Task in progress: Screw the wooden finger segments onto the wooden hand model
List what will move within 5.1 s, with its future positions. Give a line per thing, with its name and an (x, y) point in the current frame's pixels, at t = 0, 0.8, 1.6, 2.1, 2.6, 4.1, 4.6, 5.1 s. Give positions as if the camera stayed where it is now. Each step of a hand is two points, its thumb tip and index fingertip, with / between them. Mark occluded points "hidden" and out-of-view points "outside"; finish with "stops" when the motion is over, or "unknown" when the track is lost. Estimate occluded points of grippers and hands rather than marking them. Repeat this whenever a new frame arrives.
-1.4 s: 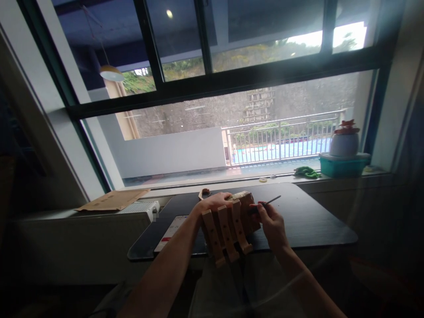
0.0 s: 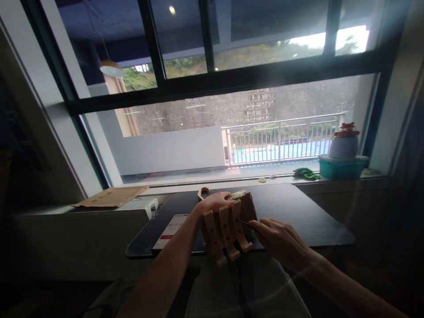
black-handled screwdriver: (251, 224) (251, 224) (253, 227) (249, 225) (249, 223) (252, 226) (260, 226) (259, 228)
left hand: (237, 204)/(235, 202) (237, 205)/(235, 202) (241, 211)/(236, 201) (241, 211)/(236, 201) unknown
right hand: (258, 231)/(249, 226) (258, 231)/(249, 226) (258, 233)/(251, 226) (260, 234)/(250, 235) (259, 235)/(245, 225) (262, 232)/(252, 230) stops

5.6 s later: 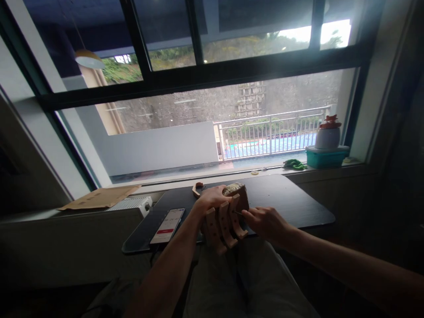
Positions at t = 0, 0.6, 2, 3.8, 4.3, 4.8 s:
black-handled screwdriver: (247, 217) (255, 228) (247, 228) (249, 225) (245, 226) (251, 228)
right hand: (249, 222)/(243, 221) (257, 234)/(250, 226) (253, 235)/(242, 230) (252, 227)/(246, 226) (252, 232)/(244, 232) (254, 226)/(247, 226)

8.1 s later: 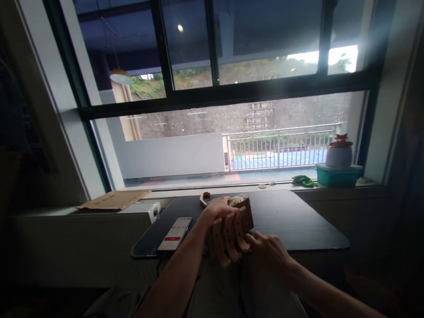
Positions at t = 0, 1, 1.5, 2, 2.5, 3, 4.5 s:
black-handled screwdriver: (250, 236) (252, 237) (249, 237) (255, 235) (252, 236) (259, 238) (248, 225)
left hand: (234, 209)/(231, 205) (234, 209)/(232, 205) (234, 209)/(231, 205) (234, 209)/(231, 205) (233, 210)/(231, 205) (240, 215)/(236, 207) (240, 215)/(236, 208)
right hand: (254, 245)/(244, 241) (249, 239)/(245, 242) (252, 248)/(243, 246) (249, 240)/(247, 232) (254, 241)/(247, 240) (263, 242)/(254, 236) (256, 231)/(249, 232)

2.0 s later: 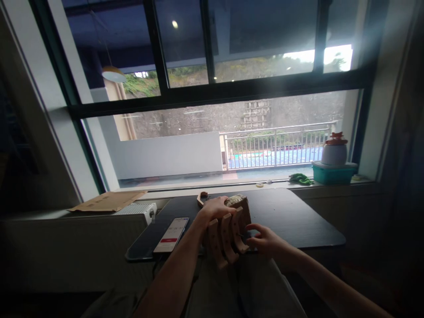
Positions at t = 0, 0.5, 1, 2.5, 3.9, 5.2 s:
black-handled screwdriver: (252, 233) (249, 234) (257, 237) (246, 224) (250, 230) (249, 200)
right hand: (247, 239)/(244, 230) (251, 239)/(245, 238) (261, 241)/(252, 234) (253, 229)/(247, 231) (248, 231)/(244, 228) (245, 211)/(245, 205)

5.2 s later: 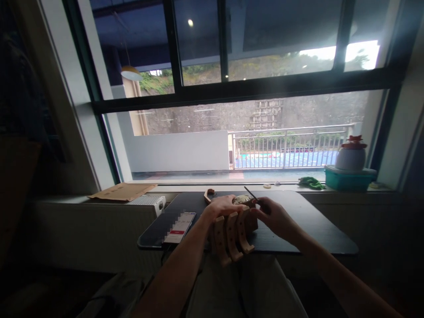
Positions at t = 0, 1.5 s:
wooden hand model: (234, 231) (239, 214)
left hand: (244, 208)/(237, 203) (238, 194)/(235, 198)
right hand: (254, 211)/(253, 206) (257, 198)/(257, 198)

